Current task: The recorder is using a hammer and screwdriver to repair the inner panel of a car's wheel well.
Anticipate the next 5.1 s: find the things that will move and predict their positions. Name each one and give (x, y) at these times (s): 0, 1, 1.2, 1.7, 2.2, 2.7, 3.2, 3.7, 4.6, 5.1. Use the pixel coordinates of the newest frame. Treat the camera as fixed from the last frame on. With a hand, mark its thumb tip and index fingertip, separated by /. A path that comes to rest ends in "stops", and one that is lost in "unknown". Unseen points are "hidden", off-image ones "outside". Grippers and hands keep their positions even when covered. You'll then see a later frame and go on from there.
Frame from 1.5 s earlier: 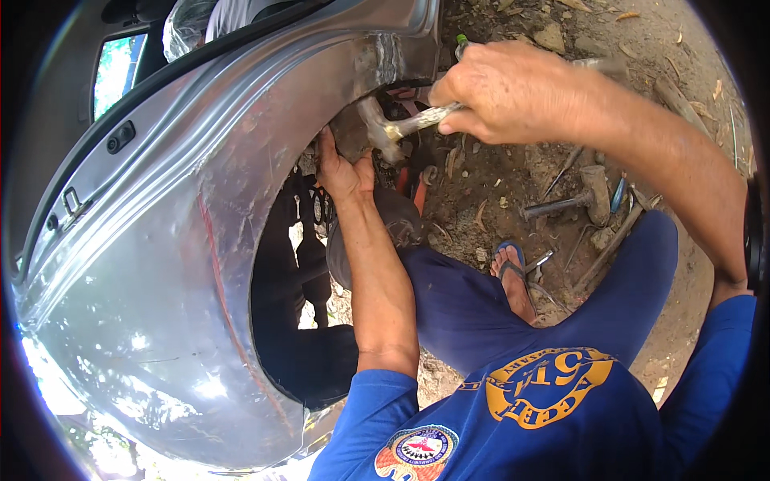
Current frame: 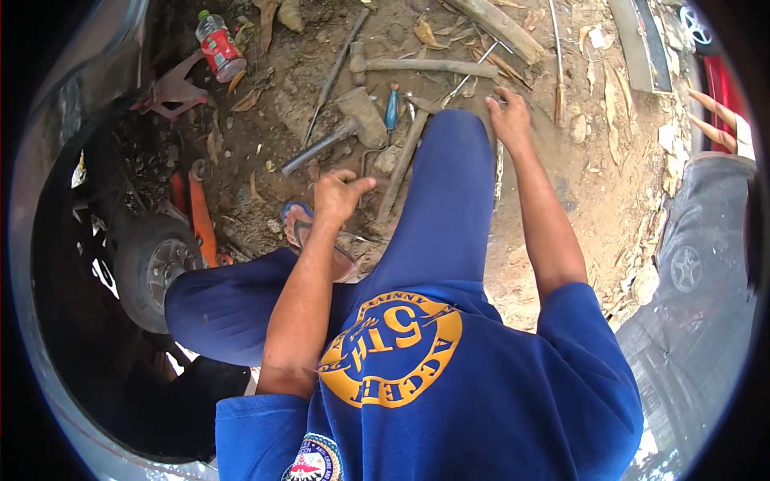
green-handled screwdriver: hidden hidden hidden (456, 192) (375, 196) (235, 210) (98, 235) (89, 188) (87, 163) (82, 173)
left hand: (366, 182)/(347, 177) (318, 209)/(316, 208) (326, 220)/(326, 223) (358, 180)/(355, 182) (495, 189)/(489, 175) (409, 204)/(401, 184) (118, 249)/(116, 242) (106, 202)/(97, 193) (103, 174)/(102, 163) (107, 180)/(105, 181)
right hand: (486, 100)/(495, 89) (435, 102)/(440, 80) (433, 91)/(442, 76) (547, 149)/(554, 141) (551, 179)/(564, 154) (511, 163)/(522, 139) (511, 129)/(525, 109) (457, 111)/(470, 88) (444, 119)/(457, 98) (450, 120)/(459, 98)

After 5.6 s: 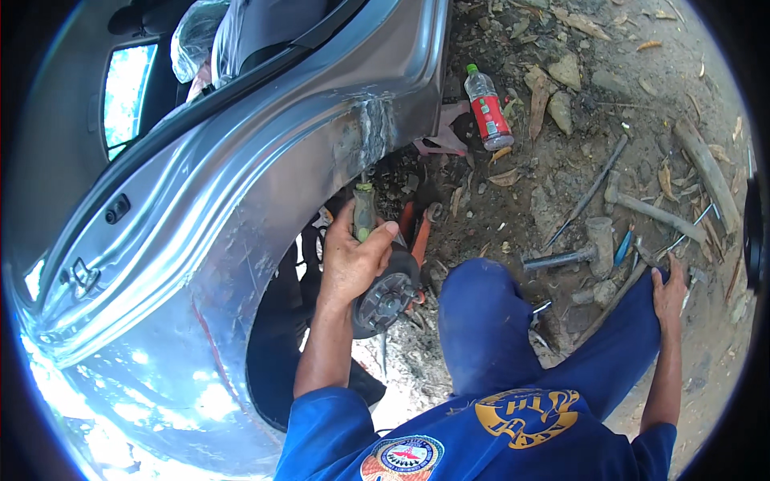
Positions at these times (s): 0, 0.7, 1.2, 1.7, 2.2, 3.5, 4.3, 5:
green-handled screwdriver: (363, 196) (345, 207) (349, 206) (341, 230) (318, 213) (373, 206) (370, 199) (370, 195)
left hand: (392, 222)/(381, 221) (359, 243)/(345, 225) (367, 239)/(351, 227) (358, 255)/(347, 252) (325, 237)/(305, 220) (402, 208)/(392, 215) (400, 199)/(388, 207) (401, 201)/(386, 206)

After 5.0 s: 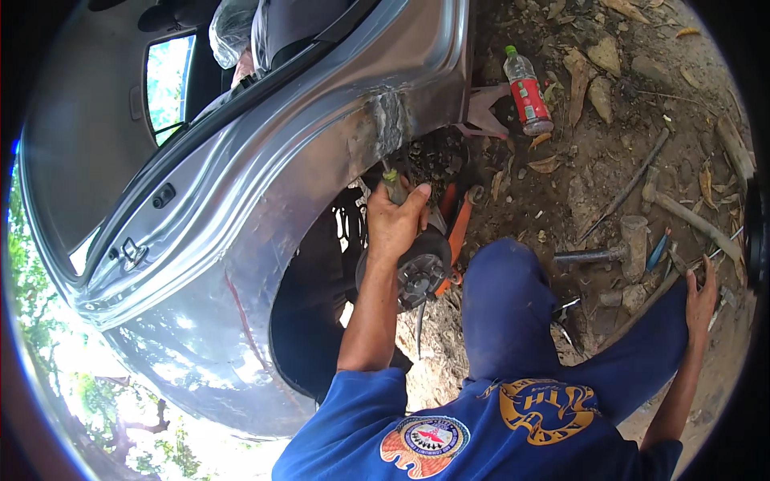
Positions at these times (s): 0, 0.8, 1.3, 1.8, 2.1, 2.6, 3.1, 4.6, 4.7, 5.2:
green-handled screwdriver: (392, 180) (394, 193) (397, 180) (397, 186) (390, 173) (393, 179) (391, 190) (364, 193) (365, 195) (357, 198)
left hand: (426, 185)/(412, 190) (424, 201)/(410, 202) (429, 180)/(416, 182) (427, 189)/(413, 192) (422, 183)/(409, 187) (428, 184)/(413, 186) (420, 198)/(409, 208) (390, 217)/(377, 214) (384, 226)/(371, 213) (371, 223)/(357, 207)

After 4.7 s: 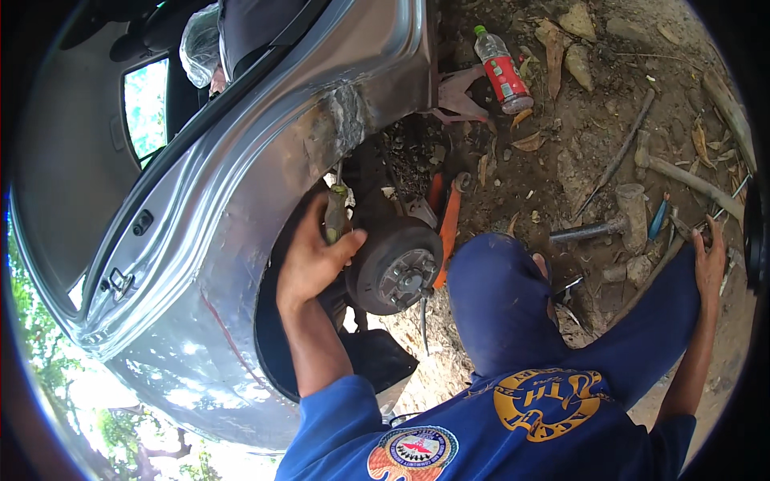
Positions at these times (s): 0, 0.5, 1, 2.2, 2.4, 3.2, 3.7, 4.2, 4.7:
ball-peen hammer with pale worn handle: hidden hidden hidden hidden hidden hidden (699, 327) (723, 305) (679, 222)
green-handled screwdriver: (338, 196) (331, 201) (326, 198) (328, 193) (325, 195) (334, 187) (320, 172) (359, 159) (337, 169)
left hand: (361, 226)/(348, 214) (347, 224)/(333, 210) (334, 214)/(315, 203) (343, 211)/(316, 194) (346, 215)/(328, 209) (349, 213)/(329, 195) (331, 189)/(319, 171) (370, 188)/(340, 159) (346, 210)/(327, 178)
right hand: (699, 231)/(710, 216) (697, 229)/(706, 213) (697, 231)/(706, 215) (698, 229)/(708, 212) (697, 225)/(707, 210) (698, 231)/(707, 214) (721, 255)/(727, 247) (720, 294)/(723, 298) (669, 219)/(649, 216)

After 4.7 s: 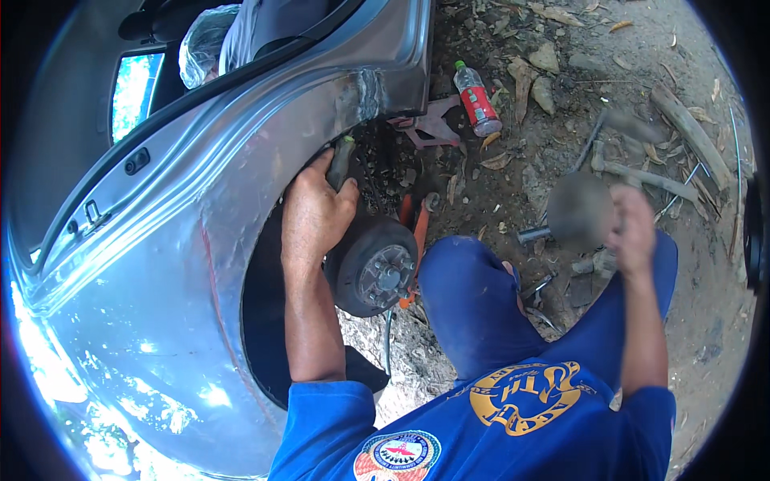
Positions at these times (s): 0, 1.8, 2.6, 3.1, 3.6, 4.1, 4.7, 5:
ball-peen hammer with pale worn handle: (630, 168) (461, 85) (425, 78) (446, 108) (406, 122) (409, 111) (513, 156) (553, 222)
green-handled screwdriver: (345, 147) (343, 155) (340, 155) (340, 156) (350, 150) (360, 144) (362, 155) (340, 201)
left hand: (349, 183)/(332, 156) (342, 192)/(329, 161) (346, 187)/(327, 160) (357, 186)/(339, 168) (366, 182)/(351, 164) (381, 175)/(372, 158) (375, 184)/(376, 162) (350, 225)/(354, 207)
right hand: (626, 193)/(608, 195) (452, 103)/(442, 142) (434, 90)/(452, 130) (455, 128)/(460, 168) (420, 135)/(424, 172) (419, 129)/(427, 160) (520, 173)/(528, 190) (555, 230)/(567, 232)

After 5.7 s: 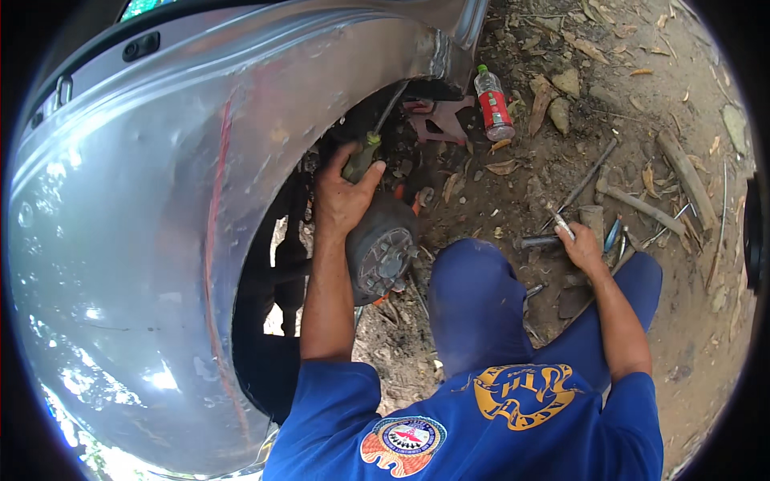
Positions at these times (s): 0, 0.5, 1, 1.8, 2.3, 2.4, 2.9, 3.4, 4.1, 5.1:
ball-peen hammer with pale worn handle: (563, 226) (562, 219) (561, 222) (558, 218) (561, 221) (557, 216) (562, 218) (547, 188) (477, 119) (458, 150)
green-handled screwdriver: (371, 144) (384, 120) (418, 153) (372, 152) (378, 165) (367, 174) (360, 171) (349, 154) (338, 142) (344, 143)
left hand: (379, 163)/(361, 145) (390, 138)/(371, 126) (441, 163)/(428, 167) (389, 159)/(376, 161) (396, 179)/(381, 186) (385, 184)/(370, 187) (377, 182)/(362, 182) (360, 158)/(350, 158) (345, 149)/(335, 144) (355, 152)/(344, 151)
right hand: (558, 228)/(567, 234) (557, 225)/(567, 234) (557, 226)/(564, 234) (557, 225)/(563, 239) (558, 224)/(565, 240) (557, 225)/(564, 240) (559, 224)/(565, 238) (543, 200)/(542, 215) (481, 142)/(471, 176) (462, 166)/(457, 196)

